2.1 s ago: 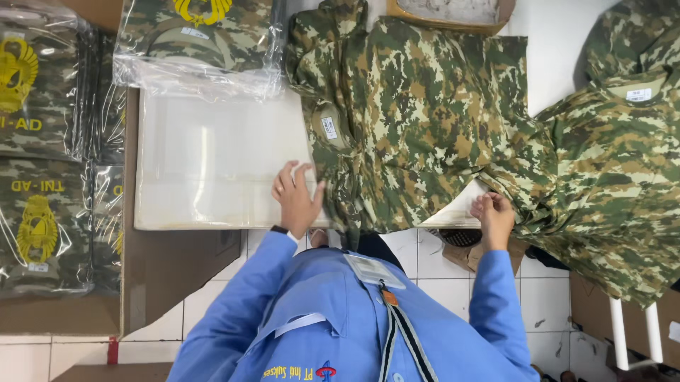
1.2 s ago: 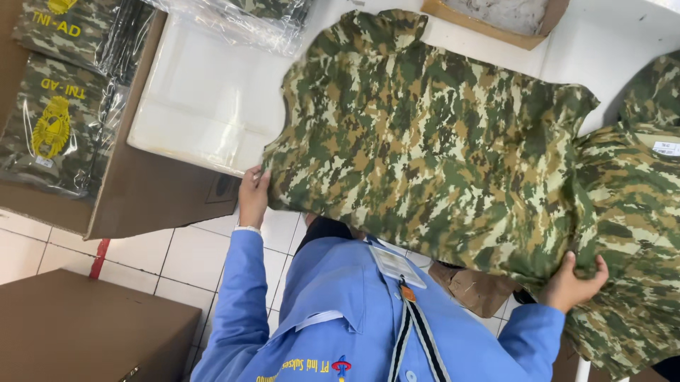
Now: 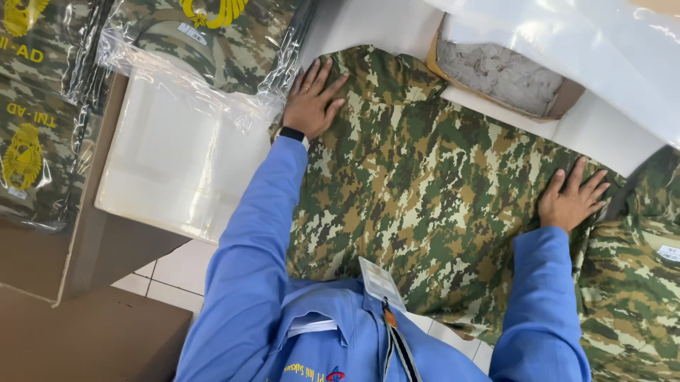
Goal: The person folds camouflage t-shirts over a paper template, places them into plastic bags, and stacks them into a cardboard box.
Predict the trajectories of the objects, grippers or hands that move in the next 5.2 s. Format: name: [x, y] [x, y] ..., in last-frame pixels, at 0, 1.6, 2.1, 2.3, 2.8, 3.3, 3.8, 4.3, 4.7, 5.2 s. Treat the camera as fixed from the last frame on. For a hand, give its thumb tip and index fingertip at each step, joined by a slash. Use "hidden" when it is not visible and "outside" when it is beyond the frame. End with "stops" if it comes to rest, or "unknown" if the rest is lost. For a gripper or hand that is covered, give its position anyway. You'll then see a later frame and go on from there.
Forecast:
camouflage t-shirt: [430, 196] [429, 218] [429, 225] stops
white paper template sheet: hidden hidden hidden hidden outside outside outside [422, 158] [373, 181] [362, 176]
left hand: [342, 99]/[346, 72] [254, 217]/[245, 197] [250, 205]/[233, 184] [275, 170]/[258, 138] outside outside [380, 54]/[402, 36] [297, 227]/[298, 214] [245, 223]/[234, 203] [305, 240]/[292, 217]
right hand: [562, 171]/[583, 159] [405, 295]/[403, 302] unknown

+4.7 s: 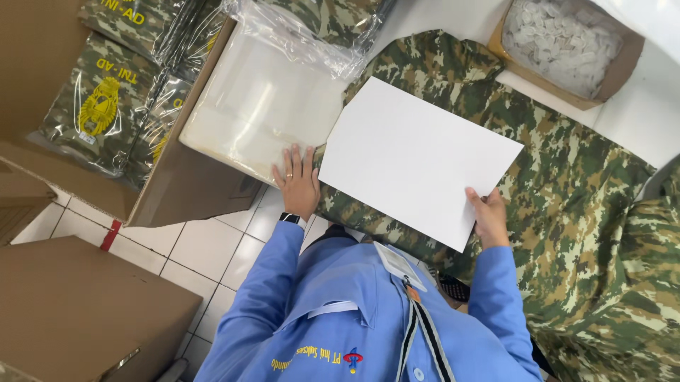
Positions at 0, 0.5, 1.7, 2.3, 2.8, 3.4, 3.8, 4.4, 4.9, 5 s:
camouflage t-shirt: [489, 186] [489, 186] [489, 186] [491, 170] [487, 176] [479, 199] stops
white paper template sheet: [420, 161] [414, 154] [407, 159] [394, 185] stops
left hand: [315, 168]/[310, 148] [368, 189]/[361, 164] [376, 193]/[364, 163] [402, 80]/[392, 71] [415, 45]/[413, 43] [372, 124]/[370, 119] [371, 123]/[363, 127] [377, 125]/[362, 137] [406, 124]/[406, 100] [421, 124]/[421, 98]
right hand: [470, 186]/[482, 180] [465, 181]/[475, 175] [483, 177]/[489, 179] [539, 158]/[541, 163] [643, 172]/[644, 162] [639, 234]/[647, 231] [446, 138]/[456, 120] [615, 196]/[630, 192] [671, 217]/[676, 214] outside

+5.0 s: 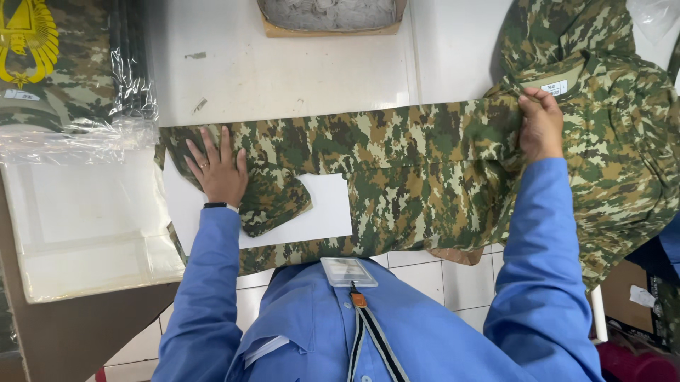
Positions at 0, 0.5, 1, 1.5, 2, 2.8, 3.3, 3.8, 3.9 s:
camouflage t-shirt: [351, 180] [340, 180] [344, 173] [336, 179] [348, 202] [341, 162] [341, 172] stops
left hand: [242, 150]/[223, 127] [230, 204]/[206, 194] [246, 227]/[258, 242] [198, 271]/[194, 280] [217, 308]/[239, 303] [306, 206]/[288, 180] [229, 227]/[223, 208] [190, 216]/[187, 214] [188, 216]/[184, 214]
right hand: [517, 101]/[521, 94] [451, 147]/[464, 131] [476, 227]/[517, 229] [474, 228]/[502, 224] [528, 254]/[539, 237] [524, 178]/[523, 188] [492, 176]/[502, 166] [221, 181]/[230, 158] [223, 184]/[232, 159]

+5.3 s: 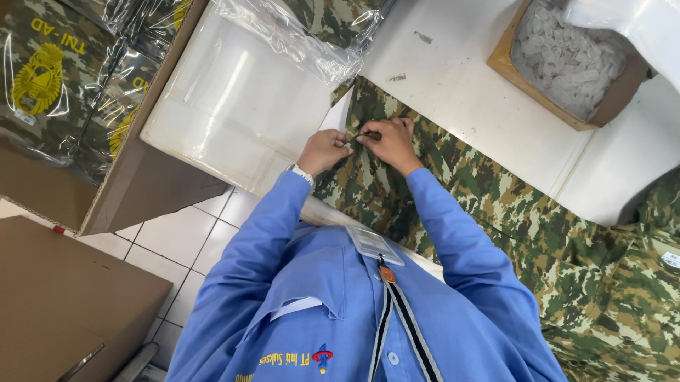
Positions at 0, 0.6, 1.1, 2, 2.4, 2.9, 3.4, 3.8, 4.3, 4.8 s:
camouflage t-shirt: [462, 207] [469, 202] [466, 196] [453, 204] [461, 200] [461, 209] [416, 190] [409, 187] [412, 187] [480, 236]
small clear plastic clip: hidden hidden hidden [332, 141] [335, 142] [341, 157] stops
left hand: [350, 149]/[345, 141] [350, 150]/[339, 140] [350, 149]/[339, 141] [345, 153]/[336, 145] [343, 151]/[335, 143] [338, 150]/[335, 147] [293, 138]/[296, 128] [401, 196]/[400, 187] [406, 190]/[412, 188] [449, 221]/[458, 217]
right hand: [359, 139]/[362, 136] [529, 62]/[532, 57] [546, 57]/[551, 54] [348, 140]/[343, 142] [353, 154]/[344, 142] [371, 171]/[367, 149] [489, 227]/[509, 213] [523, 252]/[532, 247] [538, 236]/[551, 239] [662, 286]/[645, 272]

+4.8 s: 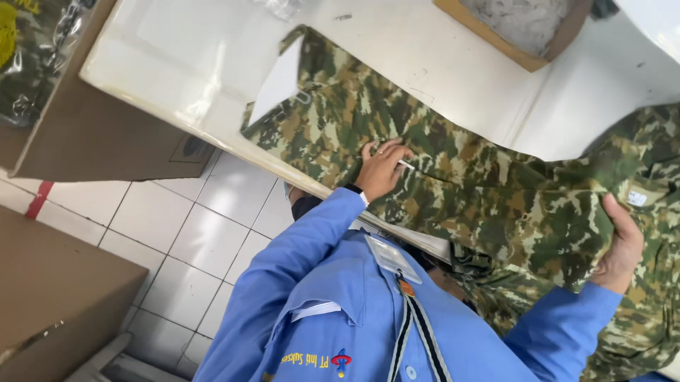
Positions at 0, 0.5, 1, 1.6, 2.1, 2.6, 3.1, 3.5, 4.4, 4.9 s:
camouflage t-shirt: [425, 170] [345, 127] [346, 141] [352, 142] [351, 142] [351, 140] [459, 2] [384, 89] [384, 100] [383, 95]
white paper template sheet: [278, 83] [283, 71] [364, 55] [356, 46] [350, 47] [355, 44] outside hidden hidden hidden
left hand: [400, 163]/[407, 158] [303, 141]/[283, 146] [298, 78]/[292, 75] [308, 48]/[306, 51] [298, 38]/[283, 32] [303, 48]/[292, 39] outside [300, 129]/[312, 125] [302, 128]/[302, 118] [293, 149]/[304, 141]
right hand: [593, 193]/[578, 183] [375, 62]/[374, 50] [399, 153]/[410, 147] [411, 74]/[414, 63] [410, 67]/[409, 73] [398, 59]/[413, 57] outside [428, 179]/[422, 165] [378, 154]/[378, 137] [324, 144]/[325, 144]

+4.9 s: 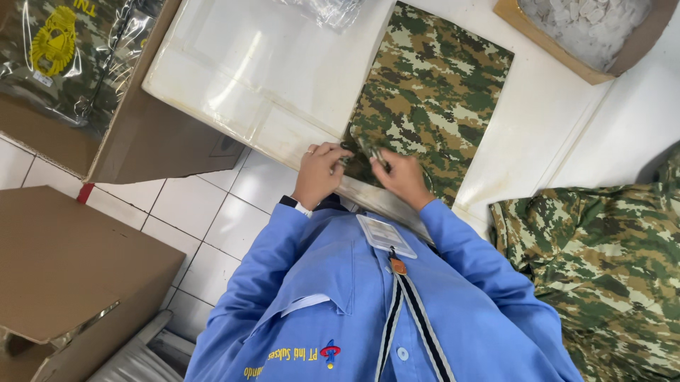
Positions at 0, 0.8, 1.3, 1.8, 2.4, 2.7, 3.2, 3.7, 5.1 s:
camouflage t-shirt: [427, 106] [431, 110] [428, 109] [436, 120] stops
clear plastic bag with yellow emblem: hidden hidden hidden hidden outside outside outside outside [524, 178]
left hand: [339, 165]/[350, 157] [398, 184]/[401, 173] [371, 168]/[376, 168] [378, 141]/[375, 107] [352, 126]/[353, 104] [356, 110]/[353, 92] outside outside [461, 211]/[438, 210]
right hand: [371, 163]/[372, 162] [384, 154]/[392, 168] [405, 157]/[410, 135] [592, 43]/[633, 6] outside outside outside outside/[679, 112] [475, 223]/[468, 220]

